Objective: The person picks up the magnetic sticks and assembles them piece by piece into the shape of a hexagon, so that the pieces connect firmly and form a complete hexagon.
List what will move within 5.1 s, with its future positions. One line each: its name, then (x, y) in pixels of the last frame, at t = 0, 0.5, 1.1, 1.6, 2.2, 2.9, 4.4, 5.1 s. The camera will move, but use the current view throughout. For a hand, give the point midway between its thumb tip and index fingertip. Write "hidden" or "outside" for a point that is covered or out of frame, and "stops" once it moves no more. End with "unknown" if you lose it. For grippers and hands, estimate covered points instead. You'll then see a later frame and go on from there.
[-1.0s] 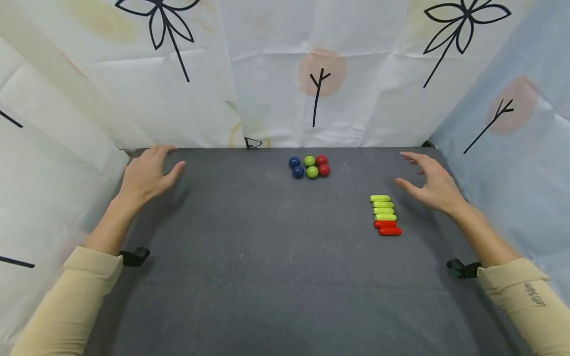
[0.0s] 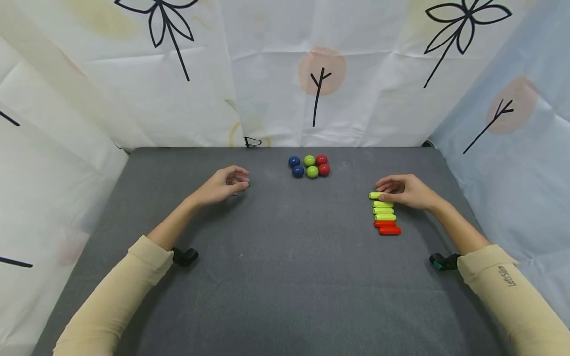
yellow-green magnetic stick: (378, 196) (370, 190) (345, 187) (335, 188) (321, 188) (302, 197) (273, 207) (272, 207)
blue magnetic ball: (298, 171) (298, 171) (298, 171) (294, 179) (290, 186) (286, 199) (256, 203) (255, 203)
left hand: (247, 179) (270, 177) (299, 170) (297, 177) (292, 184) (290, 197) (272, 203) (271, 203)
right hand: (379, 193) (371, 189) (346, 187) (336, 189) (321, 189) (301, 198) (290, 159) (289, 160)

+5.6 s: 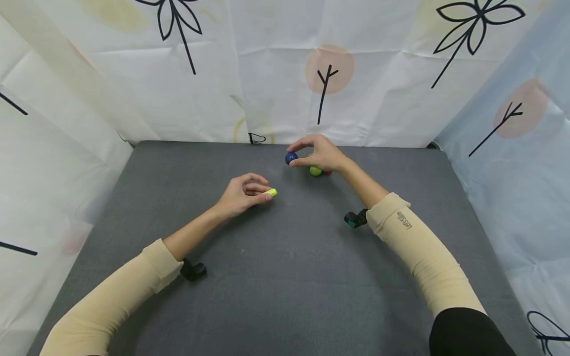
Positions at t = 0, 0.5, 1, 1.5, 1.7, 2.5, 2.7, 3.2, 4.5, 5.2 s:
yellow-green magnetic stick: (270, 193) (269, 196) (265, 208) (266, 206) (267, 205) (263, 203) (263, 203) (262, 202) (267, 204) hidden
blue magnetic ball: (291, 158) (284, 191) (282, 197) (280, 201) (279, 202) (276, 201) (276, 201) (275, 200) (278, 202) (270, 202)
yellow-green magnetic stick: (387, 205) (387, 205) (387, 205) (387, 205) (387, 205) (387, 205) (383, 205) (381, 197) (293, 202) (286, 203)
left hand: (268, 191) (268, 194) (272, 195) (277, 201) (277, 201) (275, 201) (275, 200) (274, 199) (280, 200) (282, 199)
right hand: (288, 159) (280, 193) (281, 197) (284, 202) (291, 202) (379, 198) (387, 202) (383, 198) (293, 201) (300, 187)

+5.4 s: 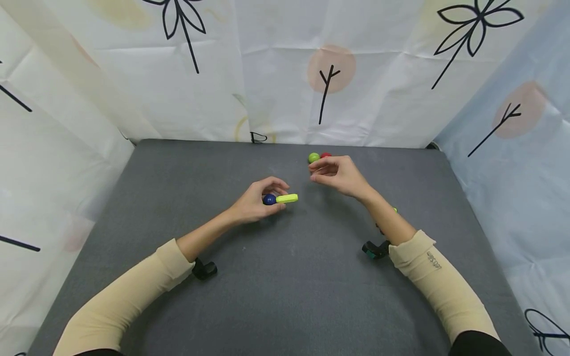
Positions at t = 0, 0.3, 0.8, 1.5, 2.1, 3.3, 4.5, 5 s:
yellow-green magnetic stick: (287, 199) (288, 200) (288, 199) (285, 194) (285, 196) (278, 199) stops
green magnetic ball: (317, 169) (317, 169) (316, 170) (311, 180) (302, 195) (292, 197) (288, 198) (287, 198)
right hand: (310, 175) (317, 166) (315, 171) (309, 181) (301, 196) (312, 171) (385, 206) (385, 205)

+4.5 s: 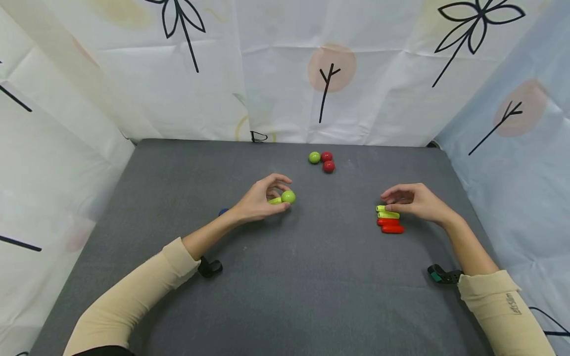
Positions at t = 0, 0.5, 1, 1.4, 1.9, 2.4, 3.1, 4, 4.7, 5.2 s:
green magnetic ball: (289, 197) (288, 197) (291, 197) (293, 199) (289, 199) (284, 199) (281, 200) (281, 201) (277, 196) (277, 197)
yellow-green magnetic stick: (385, 209) (384, 205) (352, 195) (322, 198) (307, 198) (302, 199) (299, 200) (298, 201) (295, 194) (294, 196)
green magnetic ball: (314, 157) (314, 157) (314, 157) (314, 157) (314, 157) (314, 157) (314, 157) (314, 152) (315, 180) (312, 193)
right hand: (385, 205) (386, 204) (352, 196) (320, 198) (304, 198) (310, 187) (317, 152) (311, 152) (313, 182) (311, 195)

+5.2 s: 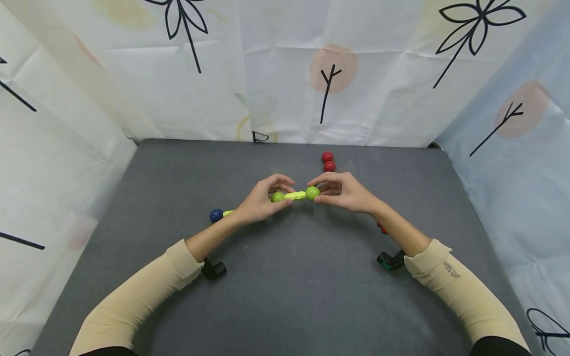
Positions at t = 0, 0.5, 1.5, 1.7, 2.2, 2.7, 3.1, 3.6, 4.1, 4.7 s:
yellow-green magnetic stick: (228, 213) (226, 214) (223, 215) (223, 216) (223, 216) (223, 215) (224, 216) (220, 215) (214, 215) (213, 213)
blue magnetic ball: (216, 216) (212, 216) (208, 217) (208, 218) (207, 218) (208, 217) (208, 217) (203, 214) (199, 212) (197, 209)
green magnetic ball: (313, 193) (307, 196) (304, 197) (305, 197) (305, 197) (305, 198) (306, 198) (300, 198) (294, 198) (292, 200)
yellow-green magnetic stick: (393, 216) (393, 216) (393, 216) (387, 216) (383, 209) (350, 198) (324, 199) (317, 198) (311, 198) (310, 200)
left hand: (292, 194) (300, 195) (300, 197) (299, 197) (299, 196) (300, 197) (301, 197) (304, 197) (304, 194) (308, 199)
right hand: (312, 195) (310, 197) (376, 204) (387, 210) (385, 210) (350, 200) (320, 201) (315, 199) (319, 183) (328, 168)

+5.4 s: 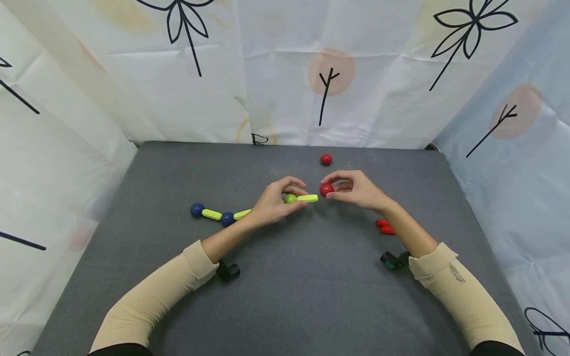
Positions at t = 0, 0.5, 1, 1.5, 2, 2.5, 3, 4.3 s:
red magnetic ball: (326, 190) (324, 199) (322, 199) (321, 202) (320, 203) (318, 202) stops
red magnetic stick: (382, 223) (382, 223) (382, 223) (382, 223) (382, 223) (384, 223) (374, 212) (336, 201)
left hand: (305, 196) (305, 198) (312, 199) (318, 202) (318, 205) (317, 204) (317, 204) (299, 200)
right hand: (325, 191) (323, 201) (323, 202) (327, 203) (350, 201) (384, 219) (372, 213) (330, 201)

